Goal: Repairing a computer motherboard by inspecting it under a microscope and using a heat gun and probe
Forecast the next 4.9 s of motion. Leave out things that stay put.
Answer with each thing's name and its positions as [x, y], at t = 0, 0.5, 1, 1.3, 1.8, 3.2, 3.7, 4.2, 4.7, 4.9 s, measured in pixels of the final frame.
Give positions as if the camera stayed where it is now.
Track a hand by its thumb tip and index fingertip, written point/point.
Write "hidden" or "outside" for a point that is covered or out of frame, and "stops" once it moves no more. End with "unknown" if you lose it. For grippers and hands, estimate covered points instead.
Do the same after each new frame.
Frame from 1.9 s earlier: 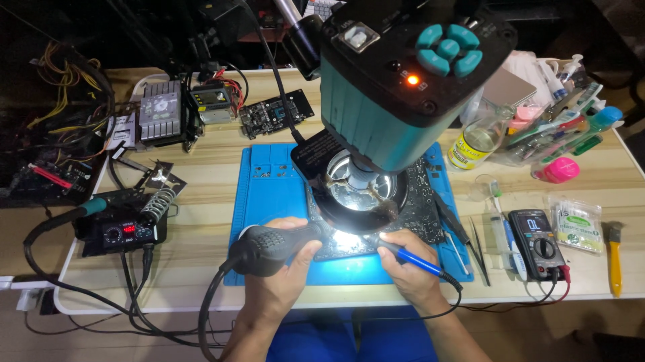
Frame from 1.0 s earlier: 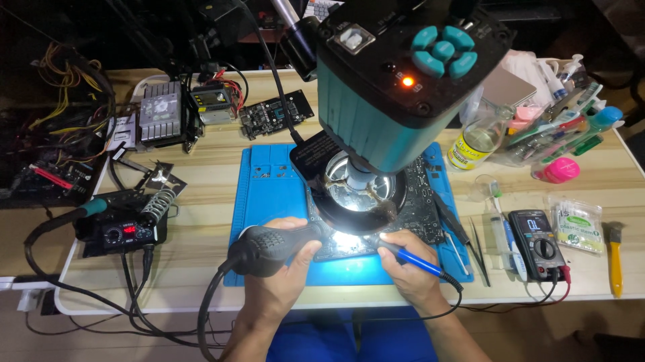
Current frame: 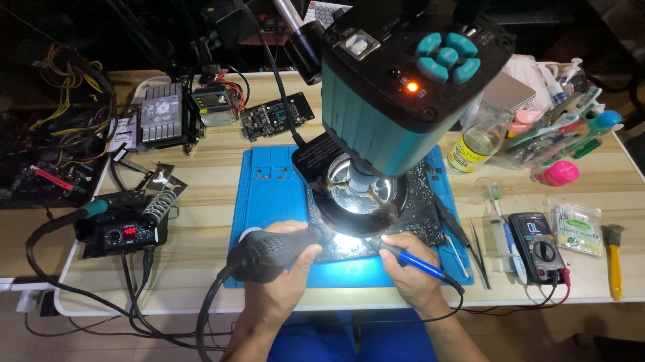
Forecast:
black hot air gun: [273, 251] [259, 259] [262, 260] [270, 259] [274, 255] stops
left hand: [316, 249]/[296, 229] [305, 252]/[282, 232] [307, 254]/[284, 232] [313, 256]/[290, 234] [316, 252]/[296, 232] stops

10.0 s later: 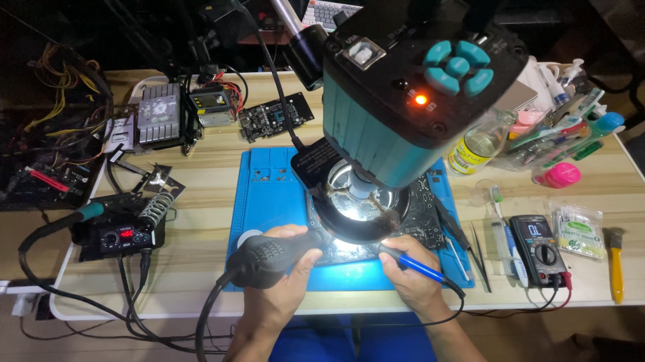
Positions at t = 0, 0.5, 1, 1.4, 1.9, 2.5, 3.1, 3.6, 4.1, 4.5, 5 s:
black hot air gun: [274, 256] [274, 256] [272, 257] [271, 259] [271, 260] [272, 259] [253, 270] [244, 278] [247, 275] [257, 274] [262, 270]
left hand: [316, 253]/[297, 233] [315, 252]/[296, 233] [314, 253]/[295, 234] [314, 253]/[294, 235] [314, 254]/[293, 235] [315, 254]/[293, 235] [300, 261]/[281, 242] [293, 267]/[277, 246] [300, 266]/[278, 244] [306, 267]/[284, 243] [309, 263]/[294, 240]

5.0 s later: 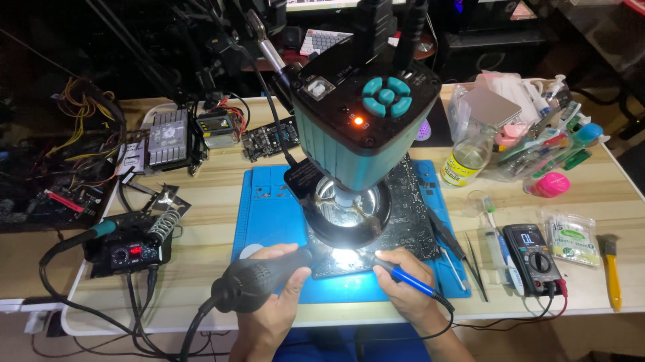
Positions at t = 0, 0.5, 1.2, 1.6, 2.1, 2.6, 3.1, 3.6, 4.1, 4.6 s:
black hot air gun: [262, 277] [226, 290] [184, 311] [196, 313] [215, 312] [215, 311] [221, 306] [218, 293] [217, 290] [236, 290]
left hand: [306, 269]/[292, 249] [271, 275]/[250, 257] [193, 322]/[159, 312] [211, 321]/[181, 309] [233, 315]/[206, 300] [235, 315]/[206, 299] [237, 310]/[210, 295] [200, 317]/[202, 287] [189, 287]/[216, 268] [267, 286]/[259, 261]

